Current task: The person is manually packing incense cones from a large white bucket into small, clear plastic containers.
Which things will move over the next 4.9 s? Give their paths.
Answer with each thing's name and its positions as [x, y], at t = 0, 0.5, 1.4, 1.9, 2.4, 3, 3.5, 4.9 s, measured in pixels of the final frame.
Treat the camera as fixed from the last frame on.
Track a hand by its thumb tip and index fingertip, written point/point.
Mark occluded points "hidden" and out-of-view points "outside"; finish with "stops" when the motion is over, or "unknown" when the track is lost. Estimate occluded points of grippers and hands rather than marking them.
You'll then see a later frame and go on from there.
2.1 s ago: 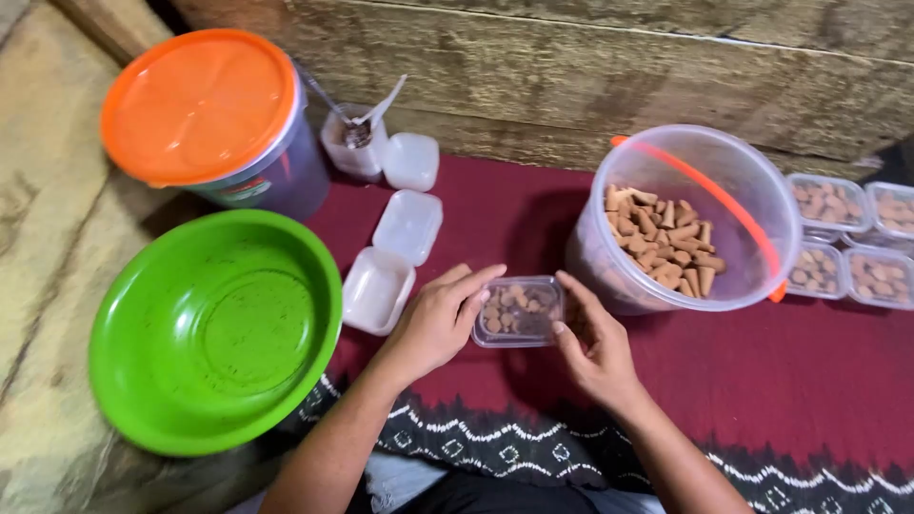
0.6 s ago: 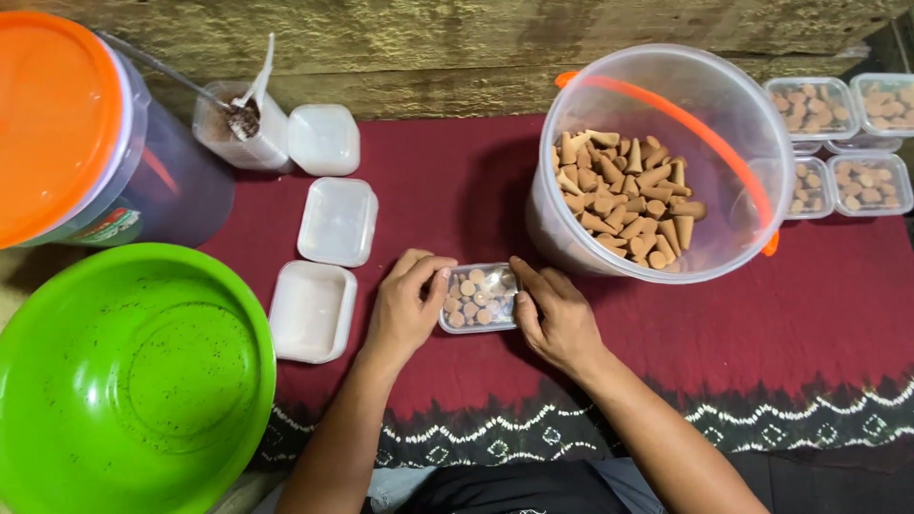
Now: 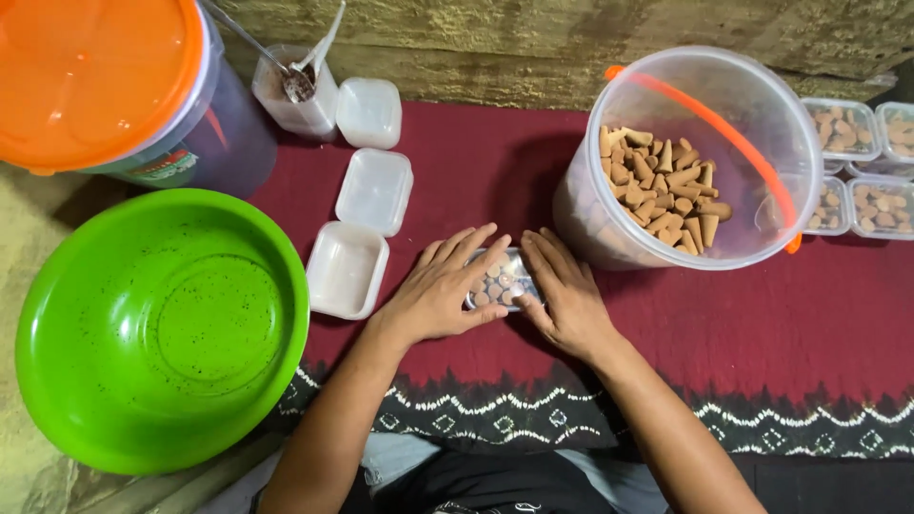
small clear lidded container of incense cones: [500, 280] [504, 279] [501, 252] [496, 265] [500, 282] [497, 270] [484, 274] [503, 254]
left hand: [502, 312]/[509, 237] [487, 327]/[494, 229] [481, 288]/[467, 205] [458, 244]/[489, 222] [493, 269]/[494, 251] [487, 257]/[490, 240] [484, 260]/[485, 246] [474, 220]/[494, 226]
right hand: [519, 293]/[523, 237] [516, 317]/[520, 243] [546, 234]/[529, 201] [542, 245]/[517, 235] [495, 266]/[503, 251] [521, 267]/[512, 229] [506, 283]/[495, 239] [544, 223]/[512, 223]

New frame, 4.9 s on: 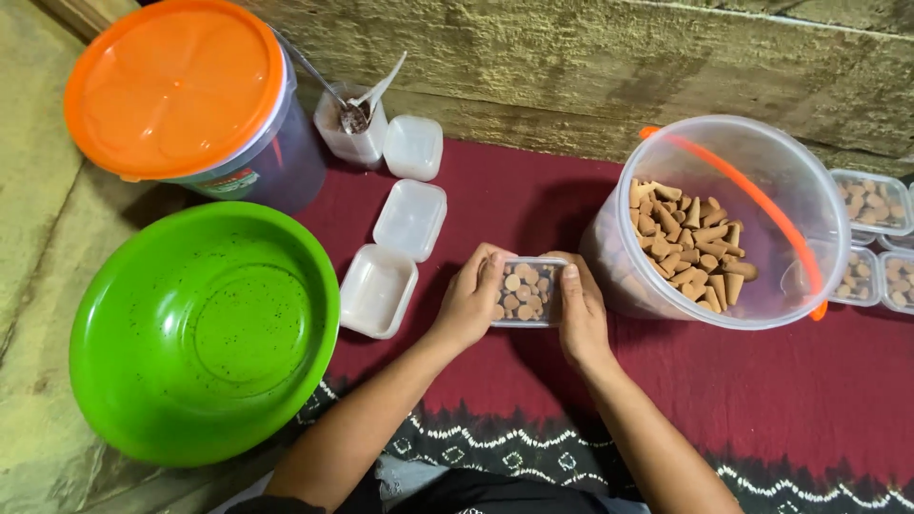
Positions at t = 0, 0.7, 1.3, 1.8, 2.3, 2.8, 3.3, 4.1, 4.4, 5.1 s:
small clear lidded container of incense cones: [527, 291] [514, 289] [510, 288] [509, 287] [534, 276] [530, 272] [535, 284] [528, 293] [530, 288] [532, 312]
left hand: [502, 257]/[520, 263] [495, 261]/[508, 263] [477, 258]/[509, 260] [471, 251]/[500, 261] [516, 277]/[505, 233] [525, 305]/[506, 227] [489, 272]/[512, 237] [492, 262]/[506, 271] [504, 259]/[527, 256] [512, 275]/[536, 274]
right hand: [570, 265]/[537, 262] [531, 254]/[530, 243] [556, 258]/[533, 251] [528, 322]/[534, 249] [530, 269]/[547, 247] [574, 278]/[566, 248] [584, 286]/[570, 251] [572, 290]/[552, 261] [574, 288]/[556, 260] [544, 293]/[538, 291]

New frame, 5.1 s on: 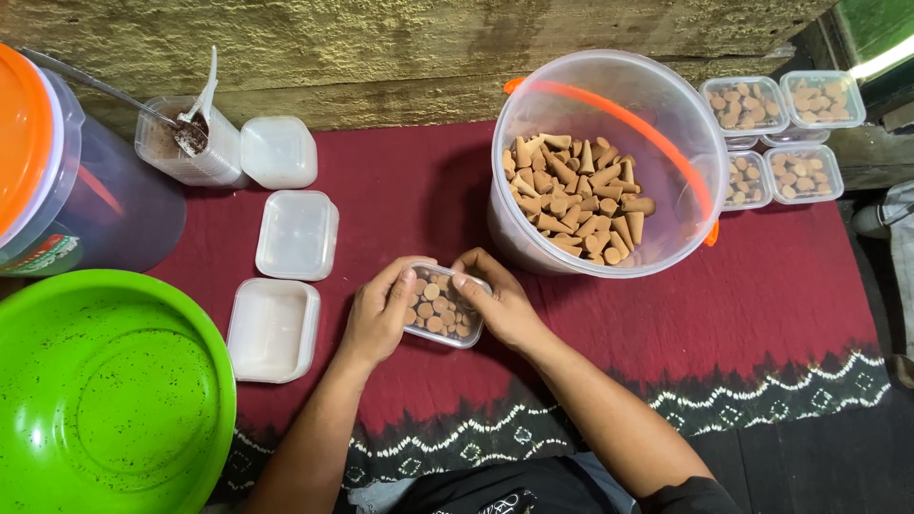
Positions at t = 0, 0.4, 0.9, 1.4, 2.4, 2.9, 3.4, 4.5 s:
small clear lidded container of incense cones: [444, 304] [436, 304] [440, 309] [441, 299] [438, 278] [440, 288] [441, 297] [434, 301]
left hand: [410, 274]/[438, 264] [428, 282]/[423, 277] [426, 283]/[424, 288] [406, 277]/[420, 276] [426, 304]/[406, 237] [416, 287]/[424, 263] [432, 295]/[424, 268] [398, 280]/[418, 251]
right hand: [451, 281]/[449, 279] [459, 272]/[437, 272] [454, 278]/[442, 281] [468, 267]/[442, 253] [456, 289]/[463, 220] [451, 282]/[454, 248] [440, 292]/[444, 258] [462, 270]/[440, 262]

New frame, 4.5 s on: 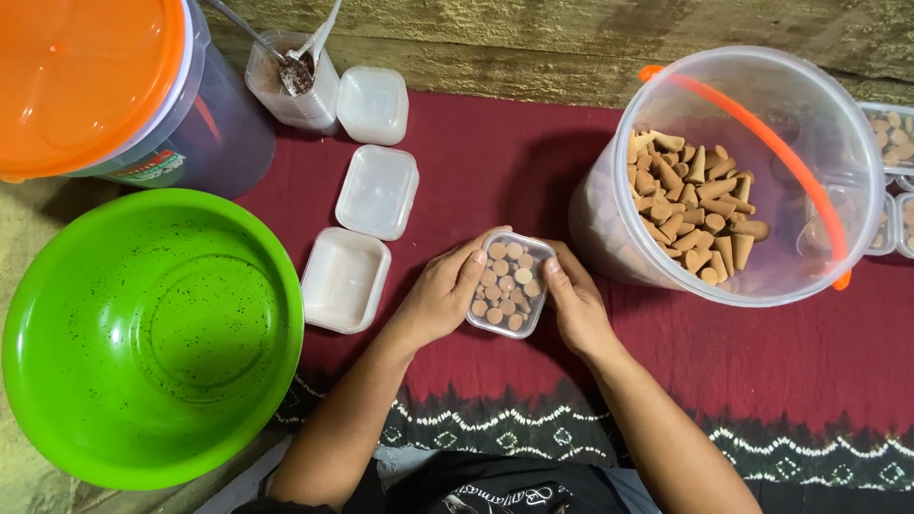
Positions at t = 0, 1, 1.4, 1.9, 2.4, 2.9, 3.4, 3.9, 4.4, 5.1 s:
small clear lidded container of incense cones: [508, 284] [512, 273] [520, 273] [509, 265] [515, 273] [515, 278] [515, 281] [516, 296] [504, 279] [512, 255]
left hand: [481, 256]/[504, 229] [506, 273]/[487, 236] [508, 277]/[509, 233] [498, 260]/[494, 232] [500, 273]/[503, 239] [488, 261]/[504, 248] [484, 251]/[506, 247] [513, 268]/[517, 263] [476, 243]/[498, 244] [509, 294]/[482, 204]
right hand: [543, 259]/[518, 245] [515, 293]/[523, 238] [525, 270]/[533, 231] [536, 280]/[535, 227] [513, 283]/[532, 226] [542, 264]/[526, 246] [553, 255]/[517, 251] [527, 268]/[523, 265] [553, 259]/[520, 238] [513, 300]/[539, 219]

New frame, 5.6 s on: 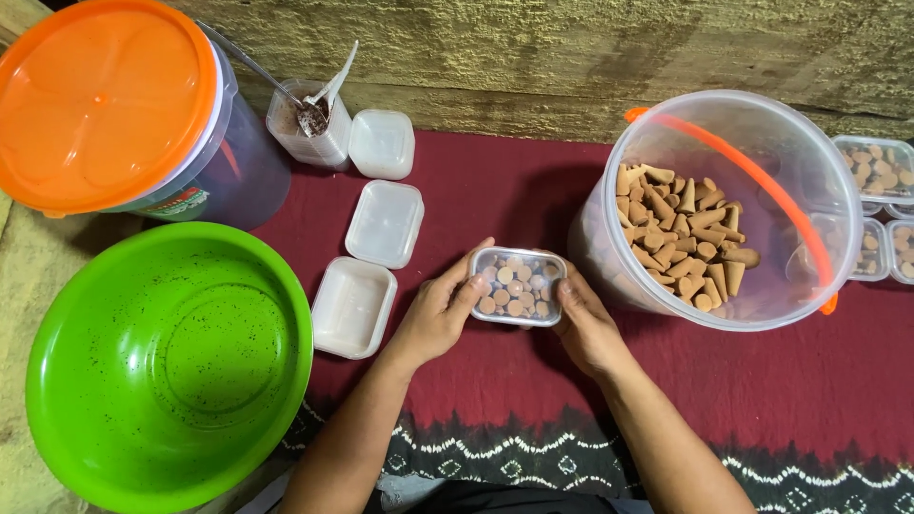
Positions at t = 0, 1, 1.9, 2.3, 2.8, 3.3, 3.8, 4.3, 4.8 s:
small clear lidded container of incense cones: [517, 287] [517, 302] [842, 380] outside outside outside outside outside outside
left hand: [481, 281]/[491, 242] [492, 297]/[497, 267] [829, 425]/[830, 343] outside outside outside outside [879, 347]/outside [632, 376]/[658, 354]
right hand: [567, 284]/[544, 254] [564, 298]/[530, 279] [843, 425]/[894, 380] outside outside outside outside outside outside

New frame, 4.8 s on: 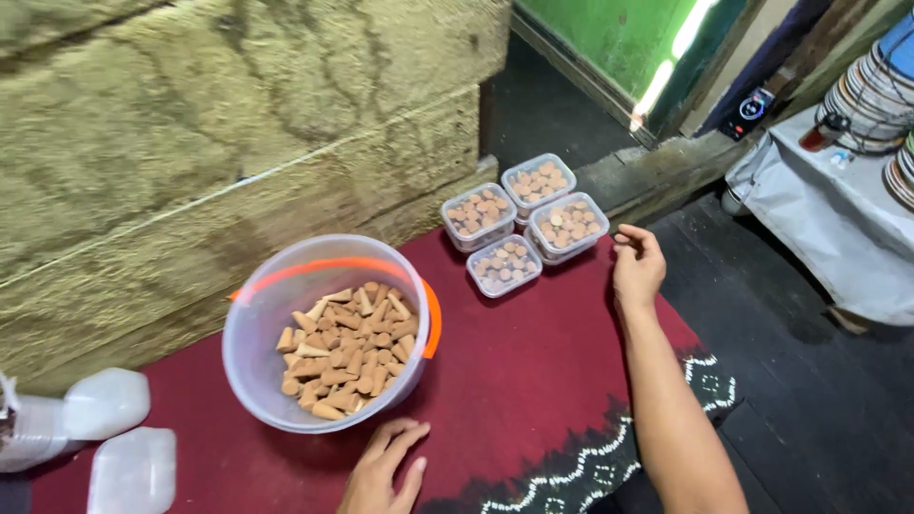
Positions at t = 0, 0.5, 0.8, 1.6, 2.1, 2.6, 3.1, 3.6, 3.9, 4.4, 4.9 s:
translucent bucket of incense cones with orange handle: [327, 334] [327, 334] [327, 334] [327, 334] [327, 334] [327, 334] [327, 334] [327, 334] [327, 334] [327, 334] [339, 364]
left hand: [419, 466]/[427, 432] [332, 508]/[336, 478] outside/[319, 494] outside outside outside outside outside outside outside [229, 402]/[239, 351]
right hand: [623, 250]/[622, 229] [564, 342]/[548, 331] [435, 474]/[408, 471] outside/[319, 513] outside outside outside outside outside [461, 361]/[463, 351] [421, 323]/[398, 287]

